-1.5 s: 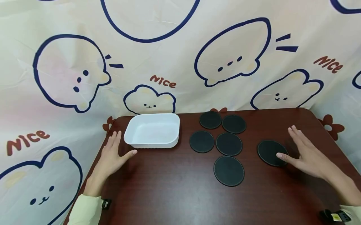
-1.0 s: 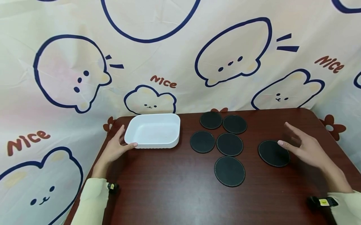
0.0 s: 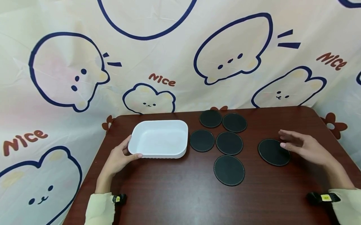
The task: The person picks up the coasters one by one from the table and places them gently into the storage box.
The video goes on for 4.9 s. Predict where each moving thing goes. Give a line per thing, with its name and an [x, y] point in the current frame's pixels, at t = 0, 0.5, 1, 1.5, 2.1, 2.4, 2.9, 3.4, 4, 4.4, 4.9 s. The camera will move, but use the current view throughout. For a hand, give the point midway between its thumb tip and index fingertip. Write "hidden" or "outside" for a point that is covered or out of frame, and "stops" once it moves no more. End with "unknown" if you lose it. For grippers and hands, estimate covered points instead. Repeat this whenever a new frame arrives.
round black coaster: [274, 153] [274, 153] [274, 153] [274, 153] [273, 151] [272, 148] [258, 138] [241, 136] [228, 134] [217, 133] [203, 133]
right hand: [277, 137] [276, 143] [272, 147] [273, 146] [274, 144] [275, 141] [262, 132] [246, 130] [233, 128] [222, 127] [209, 126]

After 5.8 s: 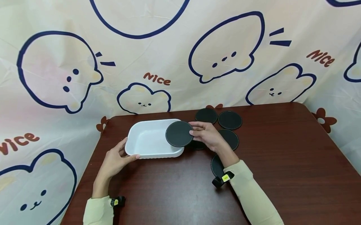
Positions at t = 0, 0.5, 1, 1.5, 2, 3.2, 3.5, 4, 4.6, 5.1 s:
round black coaster: [179, 134] [171, 137] [167, 138] stops
right hand: [186, 127] [178, 130] [172, 130] [171, 130] [171, 131] [191, 132] [202, 135] [218, 142] [227, 150] [226, 159]

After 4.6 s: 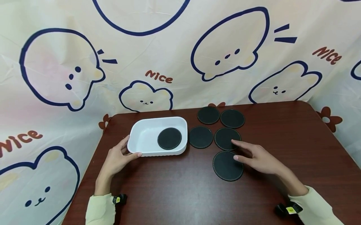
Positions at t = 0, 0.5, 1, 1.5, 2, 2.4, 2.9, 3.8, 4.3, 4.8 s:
round black coaster: [228, 166] [228, 166] [228, 166] [229, 167] [231, 167] [232, 164] [234, 161] [230, 148] [224, 144] [208, 137]
right hand: [229, 149] [228, 158] [228, 162] [227, 163] [229, 161] [231, 157] [234, 152] [236, 140] [230, 136] [214, 130]

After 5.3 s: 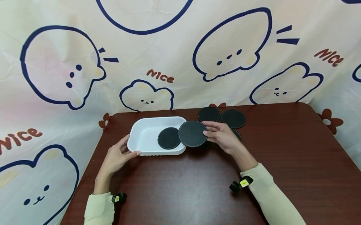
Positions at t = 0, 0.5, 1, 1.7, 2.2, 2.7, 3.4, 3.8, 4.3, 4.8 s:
round black coaster: [193, 134] [176, 130] [166, 131] [169, 134] [171, 135] [174, 137] [173, 140] stops
right hand: [200, 127] [182, 124] [173, 124] [174, 126] [174, 127] [173, 128] [183, 126] [197, 125] [213, 126] [229, 121]

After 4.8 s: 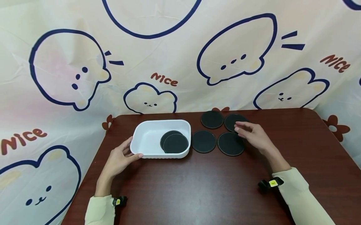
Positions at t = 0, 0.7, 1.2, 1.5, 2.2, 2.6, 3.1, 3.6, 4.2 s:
round black coaster: [236, 122] [236, 122] [236, 122] [236, 124] [238, 123] [243, 124] [247, 126] stops
right hand: [232, 125] [240, 119] [235, 117] [232, 118] [238, 118] [245, 118] [250, 119] stops

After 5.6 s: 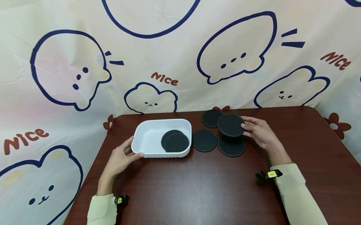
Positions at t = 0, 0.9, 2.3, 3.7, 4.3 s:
round black coaster: [231, 125] [213, 127] [179, 135] [177, 140] [178, 141]
right hand: [238, 120] [219, 121] [185, 127] [178, 128] [190, 127]

